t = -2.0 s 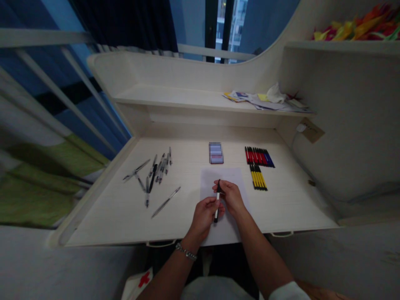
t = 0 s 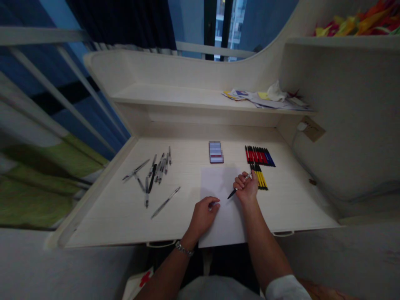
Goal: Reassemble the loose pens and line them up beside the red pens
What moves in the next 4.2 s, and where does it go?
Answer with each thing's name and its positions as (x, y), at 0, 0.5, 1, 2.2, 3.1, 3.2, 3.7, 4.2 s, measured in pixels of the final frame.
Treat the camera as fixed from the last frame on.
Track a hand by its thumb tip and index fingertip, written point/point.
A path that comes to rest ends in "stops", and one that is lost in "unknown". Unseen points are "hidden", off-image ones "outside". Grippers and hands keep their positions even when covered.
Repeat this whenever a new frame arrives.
white pen with black ends: (239, 187) (240, 179) (234, 172) (232, 173) (245, 179) (241, 182) (234, 191) (256, 179)
left hand: (220, 206)/(221, 202) (219, 198)/(222, 191) (219, 198)/(221, 191) (219, 198)/(221, 191) (221, 198)/(222, 191) (224, 197)/(224, 190) (219, 184)/(219, 187) (231, 188)/(229, 184)
right hand: (251, 170)/(245, 177) (252, 164)/(242, 171) (228, 167)/(229, 171) (224, 171)/(224, 173) (258, 168)/(248, 175) (256, 169)/(246, 173) (243, 193)/(241, 192) (258, 189)/(256, 186)

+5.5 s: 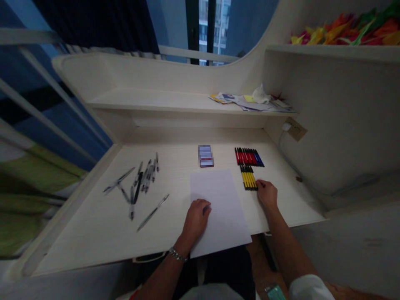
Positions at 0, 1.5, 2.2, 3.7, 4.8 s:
black pen barrel: (136, 193) (134, 188) (219, 215) (215, 205) (208, 206)
black pen grip and tip section: (141, 177) (138, 173) (206, 197) (211, 186) (210, 195)
left hand: (209, 209)/(212, 207) (140, 189)/(136, 191) (207, 206)/(212, 204) (201, 206)/(203, 208) unknown
right hand: (259, 182)/(259, 181) (218, 201)/(217, 195) (214, 207)/(214, 203) (211, 187)/(216, 187) (209, 183)/(207, 189)

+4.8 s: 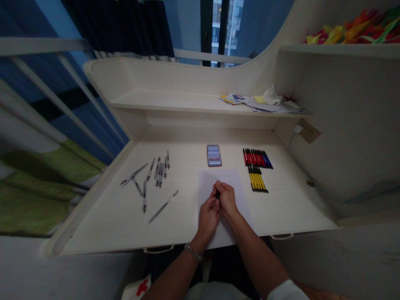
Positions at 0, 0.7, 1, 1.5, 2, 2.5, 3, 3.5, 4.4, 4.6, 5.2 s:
black pen barrel: (216, 203) (215, 211) (216, 216) (216, 217) (215, 217) (214, 217) (215, 220) (208, 217) (207, 217) (209, 216) (211, 219)
black pen grip and tip section: (218, 193) (217, 191) (218, 192) (217, 192) (216, 194) (216, 194) (223, 178) (216, 190) stops
thin ink refill: hidden hidden hidden hidden hidden hidden (217, 194) (208, 192) (207, 192) (210, 192) (217, 193)
right hand: (217, 181)/(214, 187) (218, 182)/(216, 184) (219, 183)/(216, 185) (218, 185)/(215, 187) (216, 185)/(215, 187) (216, 186)/(214, 187) (224, 171)/(223, 171) (213, 189)/(215, 190) (220, 162)/(219, 161) (213, 185)/(212, 185) (220, 181)/(220, 180)

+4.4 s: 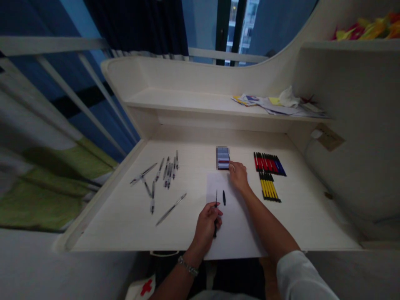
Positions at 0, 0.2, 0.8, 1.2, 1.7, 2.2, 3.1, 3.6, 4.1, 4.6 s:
black pen barrel: (216, 224) (218, 224) (220, 227) (220, 227) (219, 229) (225, 232) (227, 228) (228, 232) (229, 227) (243, 202)
thin ink refill: (216, 197) (220, 198) (226, 200) (227, 201) (222, 202) (236, 192) (233, 199) stops
left hand: (219, 209)/(219, 205) (223, 209)/(222, 204) (226, 215)/(226, 209) (227, 215)/(227, 210) (225, 216)/(225, 211) (231, 219)/(231, 212) (231, 214)/(228, 213) (233, 217)/(228, 212) (231, 213)/(228, 209) (232, 218)/(231, 210)
right hand: (230, 166)/(229, 164) (223, 190)/(221, 190) (230, 187)/(230, 185) (230, 187)/(228, 185) (230, 197)/(228, 198) (233, 193)/(231, 196) (229, 208)/(225, 210) (235, 198)/(234, 197) (241, 196)/(237, 197) (241, 203)/(242, 203)

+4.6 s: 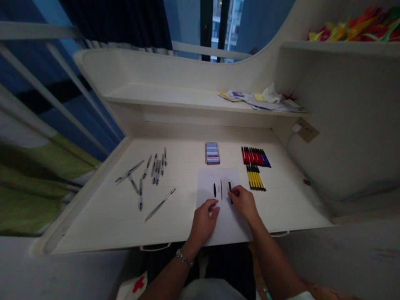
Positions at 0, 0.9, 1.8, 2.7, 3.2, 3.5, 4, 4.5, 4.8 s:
black pen barrel: (231, 193) (228, 190) (211, 204) stops
thin ink refill: (221, 190) (221, 190) (221, 190) (221, 190) (220, 187) (221, 184) (223, 178) (222, 184) (218, 189)
right hand: (229, 194)/(230, 194) (227, 186)/(229, 187) (224, 190)/(223, 190) (219, 196)/(217, 194) (222, 190)/(223, 191) unknown

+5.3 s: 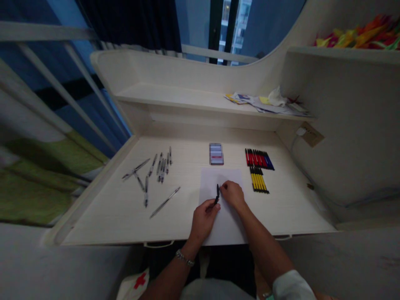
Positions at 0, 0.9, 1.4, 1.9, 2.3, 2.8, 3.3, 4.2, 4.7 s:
black pen barrel: (212, 205) (215, 205) (215, 205) (214, 206) (213, 206) (211, 203) (213, 204) (214, 204) (216, 214)
black pen grip and tip section: (218, 190) (218, 190) (218, 190) (218, 190) (218, 190) (222, 182) (226, 177) (222, 187) (222, 192)
left hand: (219, 205)/(221, 201) (221, 207)/(223, 201) (221, 207)/(222, 201) (220, 207)/(222, 203) (220, 206)/(221, 202) (218, 205)/(218, 199) (219, 205)/(220, 199) (220, 205)/(221, 199) (222, 204)/(226, 208)
right hand: (223, 188)/(222, 188) (228, 179)/(227, 178) (227, 180)/(226, 178) (224, 184)/(223, 184) (220, 190)/(219, 189) (222, 178)/(222, 181) (228, 173)/(228, 172) (224, 181)/(224, 181) (223, 188)/(224, 187)

